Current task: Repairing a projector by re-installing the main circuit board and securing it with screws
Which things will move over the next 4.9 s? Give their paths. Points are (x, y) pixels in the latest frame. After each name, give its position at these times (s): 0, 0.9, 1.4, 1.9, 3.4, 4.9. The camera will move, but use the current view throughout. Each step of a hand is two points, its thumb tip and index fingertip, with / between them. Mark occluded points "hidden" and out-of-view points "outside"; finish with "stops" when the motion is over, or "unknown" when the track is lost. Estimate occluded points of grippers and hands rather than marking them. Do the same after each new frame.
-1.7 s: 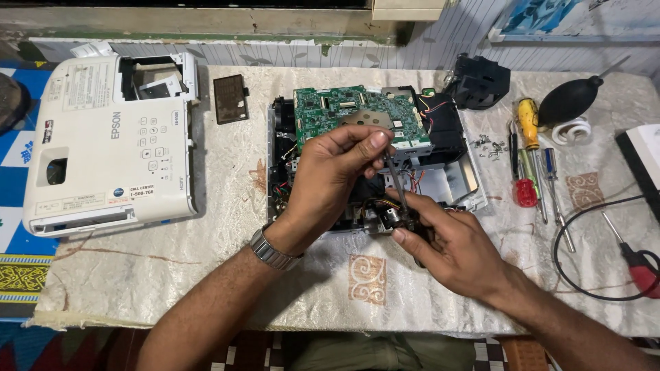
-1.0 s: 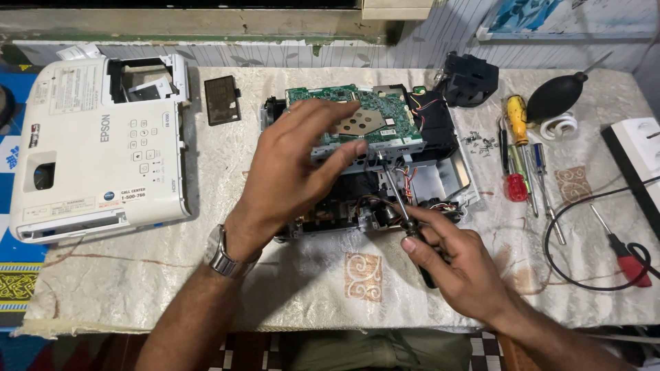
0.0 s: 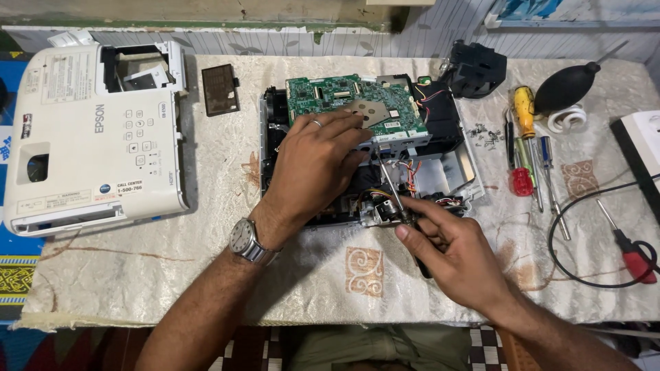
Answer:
black-handled screwdriver: (405, 217) (396, 223) (399, 226) (397, 222) stops
left hand: (365, 156)/(370, 134) (365, 154)/(371, 137) (367, 153)/(371, 139) (366, 153)/(371, 143) (366, 151)/(370, 145) (360, 155)/(367, 148)
right hand: (402, 234)/(396, 200) (389, 219)/(391, 220) (400, 211)/(384, 207) (401, 202)/(381, 205) (383, 173)/(373, 177) (376, 169)/(367, 173)

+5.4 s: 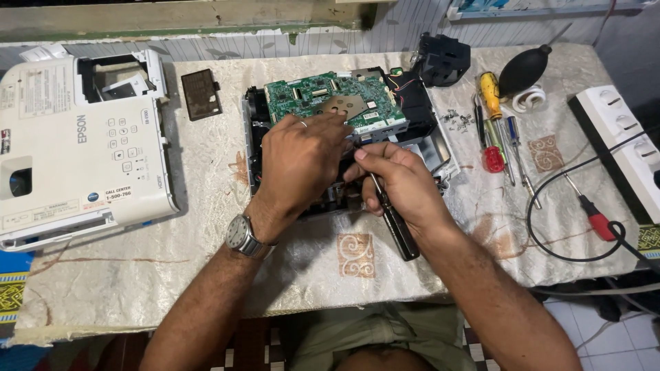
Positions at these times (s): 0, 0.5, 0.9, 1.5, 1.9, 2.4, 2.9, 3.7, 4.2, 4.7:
black-handled screwdriver: (385, 202) (383, 172) (380, 160) (377, 157) (382, 135) (383, 105) (383, 119) (375, 124) (374, 135) (383, 140)
green main circuit board: (333, 104) (309, 79) (303, 76) (299, 71) (290, 71) (278, 68) (275, 67) (271, 68) (283, 67) (288, 60)
left hand: (345, 138)/(349, 132) (329, 111)/(331, 106) (326, 104)/(327, 100) (324, 102)/(324, 98) (319, 102)/(318, 95) (306, 92)/(304, 89) (306, 93)/(301, 89) (304, 90)/(301, 91) (317, 95)/(315, 95) (325, 90)/(325, 92)
right hand: (359, 153)/(357, 154) (353, 121)/(342, 127) (356, 142)/(342, 129) (371, 182)/(358, 140) (379, 140)/(368, 123) (396, 119)/(409, 105) (398, 124)/(407, 122) (384, 134)/(392, 121) (374, 142)/(367, 124) (383, 143)/(376, 130)

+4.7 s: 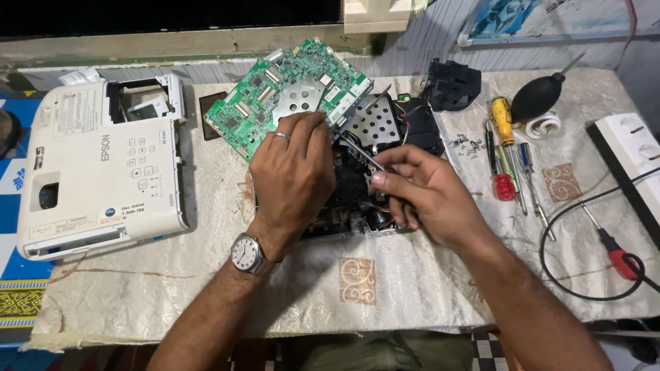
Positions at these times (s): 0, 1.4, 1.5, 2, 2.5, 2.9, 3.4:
black-handled screwdriver: (385, 173) (508, 138) (506, 138) (508, 135) (502, 140) stops
green main circuit board: (290, 98) (339, 122) (339, 124) stops
small metal screw: hidden hidden hidden hidden hidden (475, 144) (461, 140)
left hand: (325, 126)/(326, 128) (363, 165)/(363, 163) (363, 165)/(362, 164) (361, 164)/(358, 164) (365, 164)/(358, 158) (359, 155)/(354, 150) (387, 159)/(384, 155)
right hand: (384, 177)/(379, 162) (486, 141)/(488, 140) (483, 145)/(484, 143) (488, 144)/(485, 139) (482, 150)/(480, 148) (479, 148)/(481, 147) (468, 141)/(473, 147)

